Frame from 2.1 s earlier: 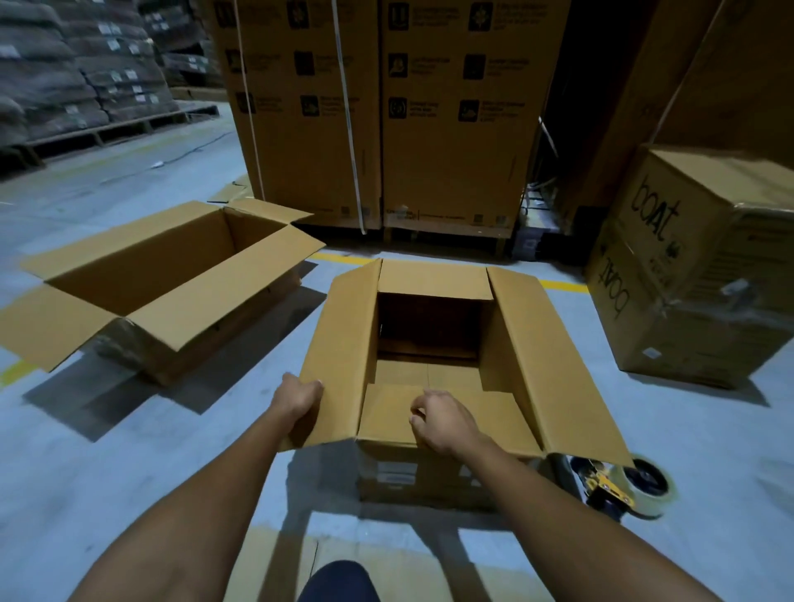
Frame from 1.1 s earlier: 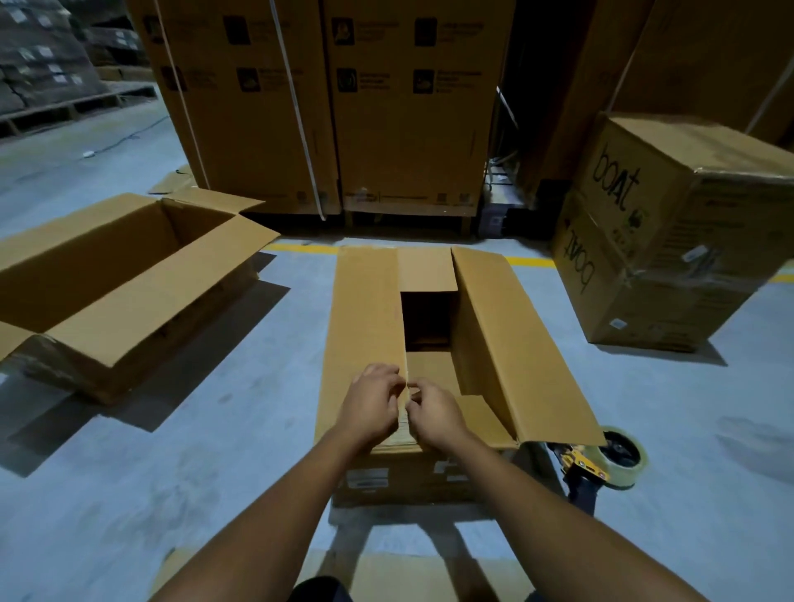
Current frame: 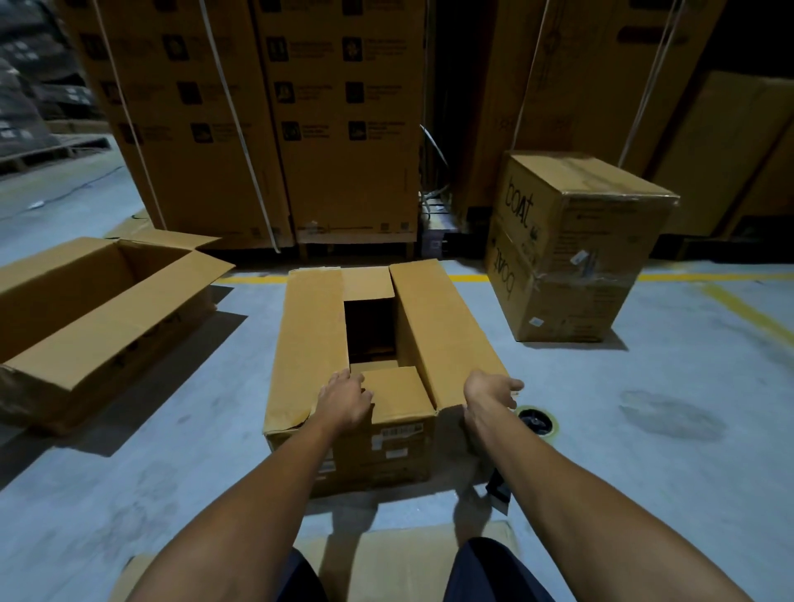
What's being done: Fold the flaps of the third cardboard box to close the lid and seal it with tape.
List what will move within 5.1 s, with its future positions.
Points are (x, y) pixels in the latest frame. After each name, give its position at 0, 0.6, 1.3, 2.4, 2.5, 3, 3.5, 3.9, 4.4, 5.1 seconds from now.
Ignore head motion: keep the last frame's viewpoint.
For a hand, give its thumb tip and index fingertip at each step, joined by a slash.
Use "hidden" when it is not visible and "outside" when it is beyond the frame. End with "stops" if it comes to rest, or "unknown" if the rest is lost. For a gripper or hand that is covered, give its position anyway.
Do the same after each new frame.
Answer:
brown cardboard box: (366, 366) (349, 367) (350, 369) (342, 364) (345, 370) (364, 372) (345, 376) (358, 370) (365, 365) (351, 371)
yellow and black tape dispenser: (527, 434) (527, 434) (527, 434) (527, 434) (527, 434) (527, 434) (527, 434) (527, 434) (523, 429) (501, 323)
left hand: (370, 388)/(360, 373) (353, 376)/(343, 370) (303, 330)/(284, 327) (316, 329)/(312, 315) (322, 331)/(315, 333) (352, 335)/(337, 339) (459, 358)/(450, 337) (505, 364)/(501, 353) (502, 361)/(501, 354) (412, 342)/(402, 328)
right hand: (485, 376)/(512, 388) (382, 365)/(390, 353) (335, 346)/(352, 338) (343, 331)/(356, 338) (350, 333)/(363, 340) (372, 330)/(395, 340) (473, 350)/(474, 348) (518, 424)/(527, 435) (493, 457)/(496, 461) (490, 363)/(496, 364)

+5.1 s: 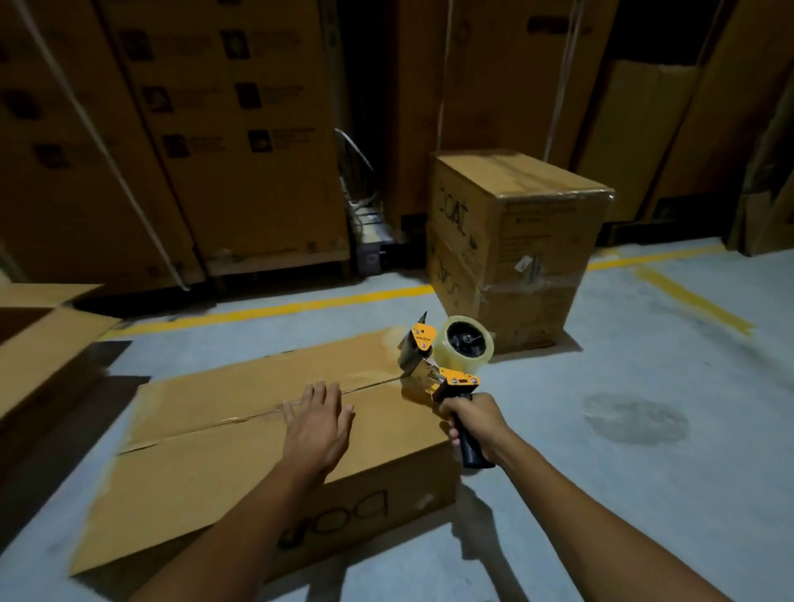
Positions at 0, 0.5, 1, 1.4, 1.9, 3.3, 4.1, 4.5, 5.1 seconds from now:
brown cardboard box: (273, 453) (291, 453) (281, 438) (281, 438) (281, 438) (275, 448) (288, 458) (275, 469) (281, 483)
yellow and black tape dispenser: (452, 370) (262, 390) (142, 392) (112, 403) (118, 407) (152, 412) (234, 401) (235, 406) (239, 421)
left hand: (348, 402)/(335, 382) (154, 434)/(159, 433) (49, 453)/(99, 448) (88, 457)/(98, 453) (87, 492)/(91, 462) (116, 469)/(127, 443) (147, 457)/(147, 431) (121, 457)/(132, 431) (212, 462)/(214, 438)
right hand: (445, 416)/(452, 418) (278, 422)/(282, 429) (173, 417)/(192, 420) (157, 420)/(170, 415) (167, 420)/(175, 410) (206, 421)/(211, 413) (283, 407)/(288, 400) (285, 421)/(294, 414) (291, 436)/(299, 429)

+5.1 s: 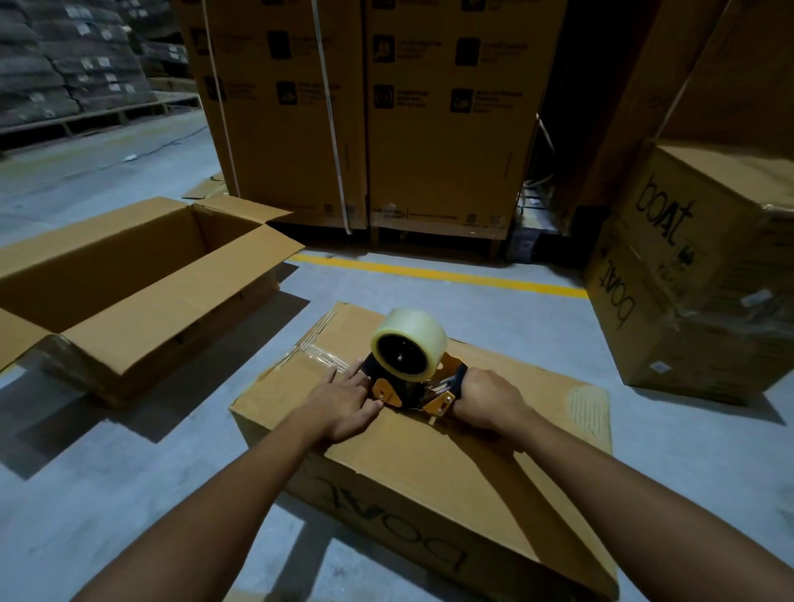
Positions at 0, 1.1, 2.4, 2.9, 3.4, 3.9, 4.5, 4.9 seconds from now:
brown cardboard box: (434, 441) (426, 445) (411, 437) (410, 439) (420, 439) (428, 434) (465, 438) (453, 437)
yellow and black tape dispenser: (412, 370) (527, 415) (604, 442) (643, 462) (664, 489) (662, 528) (681, 550) (681, 559)
left hand: (381, 398)/(380, 376) (438, 420)/(435, 386) (543, 471)/(529, 427) (632, 517)/(606, 469) (625, 515)/(616, 458) (626, 516)/(629, 465) (643, 503)/(603, 512) (646, 504)/(622, 504)
right hand: (454, 402)/(461, 398) (585, 455)/(593, 450) (690, 482)/(696, 472) (719, 514)/(733, 514) (744, 550)/(756, 547) outside outside (659, 586)/outside

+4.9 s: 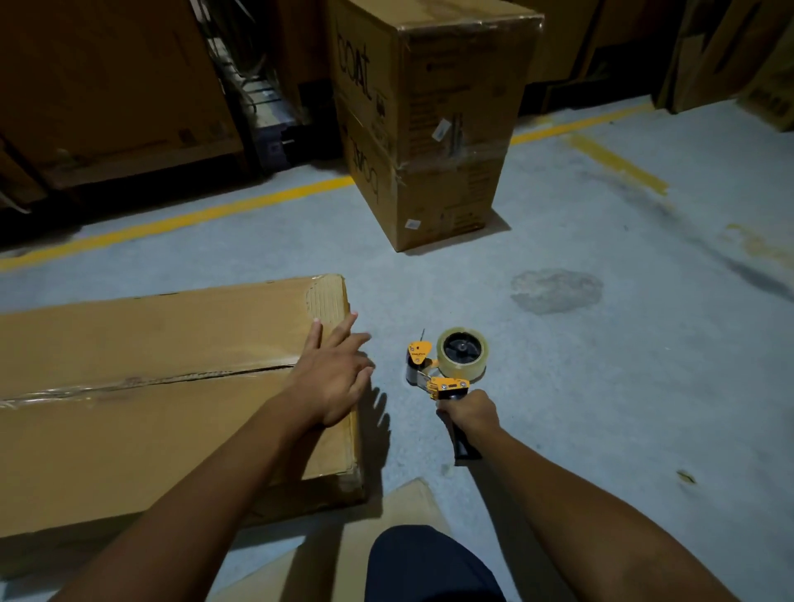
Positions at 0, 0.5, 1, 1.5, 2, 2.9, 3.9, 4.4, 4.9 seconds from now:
brown cardboard box: (174, 410) (132, 425) (146, 419) (180, 414) (196, 394) (178, 387) (250, 333) (256, 334) (228, 337)
left hand: (372, 364)/(373, 370) (321, 362)/(301, 326) (266, 391)/(248, 347) (145, 407)/(142, 368) (22, 422)/(17, 383) outside (108, 442)/(100, 419) (134, 456)/(164, 397) (186, 409)/(186, 398)
right hand: (435, 406)/(449, 414) (344, 347)/(338, 348) (298, 357)/(323, 323) (160, 405)/(198, 363) (118, 403)/(162, 352) outside/(17, 428) (124, 427)/(122, 390) (196, 401)/(249, 353) (205, 387)/(214, 356)

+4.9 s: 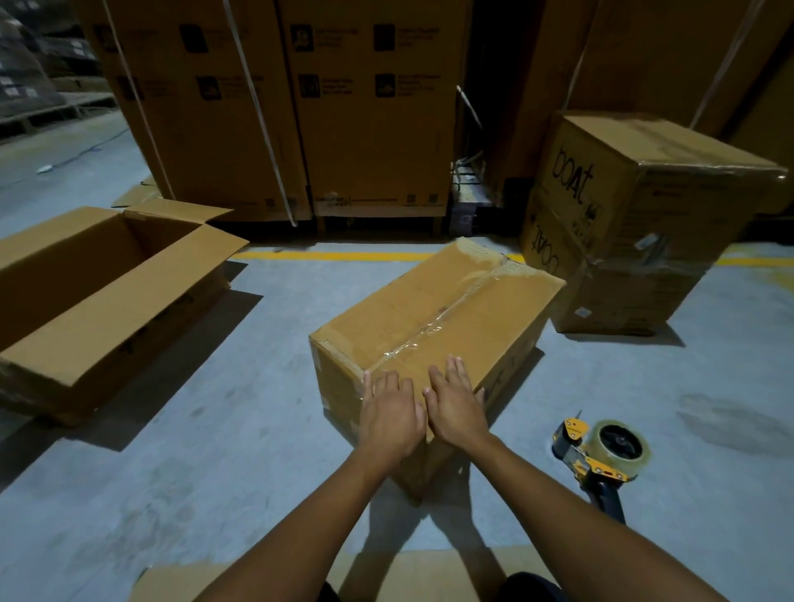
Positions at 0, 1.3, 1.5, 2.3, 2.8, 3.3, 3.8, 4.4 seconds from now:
brown cardboard box: (432, 354) (422, 348) (417, 355) (408, 361) (416, 363) stops
yellow and black tape dispenser: (600, 463) (590, 412) (542, 363) (412, 345) (344, 333) (333, 345) (310, 326) (302, 339)
left hand: (419, 393)/(411, 386) (490, 365)/(478, 358) (451, 361)/(446, 364) (324, 358)/(305, 347) (276, 362)/(285, 357) (277, 381)/(289, 379) (259, 372)/(268, 357) (265, 375)/(279, 369)
right hand: (427, 383)/(431, 364) (573, 458)/(578, 462) (522, 410)/(530, 419) (408, 390)/(429, 382) (383, 391)/(393, 366) (363, 405)/(370, 384) (339, 376)/(347, 367) (333, 375)/(335, 364)

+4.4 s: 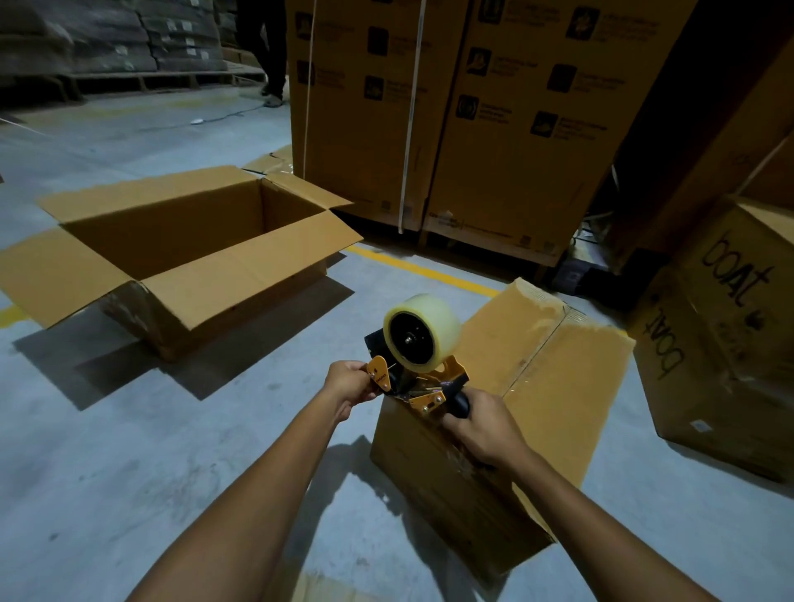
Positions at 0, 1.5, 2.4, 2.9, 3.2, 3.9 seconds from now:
brown cardboard box: (502, 416) (502, 417) (495, 413) (496, 413) (489, 406) (488, 408)
yellow and black tape dispenser: (418, 362) (421, 368) (459, 401) (479, 419) (529, 457) (569, 494)
left hand: (364, 383)/(380, 382) (398, 427)/(389, 388) (355, 417)/(403, 380) (395, 448)/(424, 419) (399, 447)/(442, 404) (438, 475)/(482, 432)
right hand: (443, 414)/(447, 403) (445, 420)/(443, 409) (496, 462)/(498, 453) (518, 485)/(522, 480) (577, 532)/(588, 537) (633, 588)/(637, 581)

